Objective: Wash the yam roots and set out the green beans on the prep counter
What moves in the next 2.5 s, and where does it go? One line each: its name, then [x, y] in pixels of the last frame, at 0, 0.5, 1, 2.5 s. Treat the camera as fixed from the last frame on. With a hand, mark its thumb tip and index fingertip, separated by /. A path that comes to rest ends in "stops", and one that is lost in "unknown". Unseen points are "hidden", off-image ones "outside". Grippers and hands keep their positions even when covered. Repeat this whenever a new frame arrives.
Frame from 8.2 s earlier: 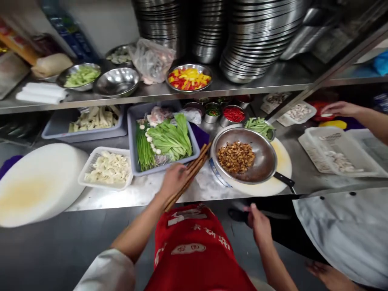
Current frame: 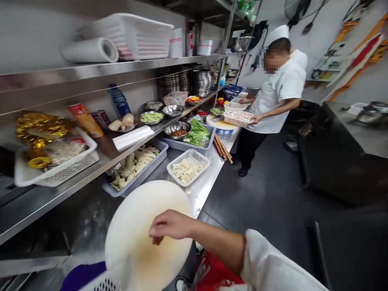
empty white plastic basket: hidden [241, 163] [238, 141] [246, 116]
right hand: [157, 202]/[151, 221] [259, 177]/[248, 170] [252, 142]/[247, 142] [244, 110]/[244, 112]

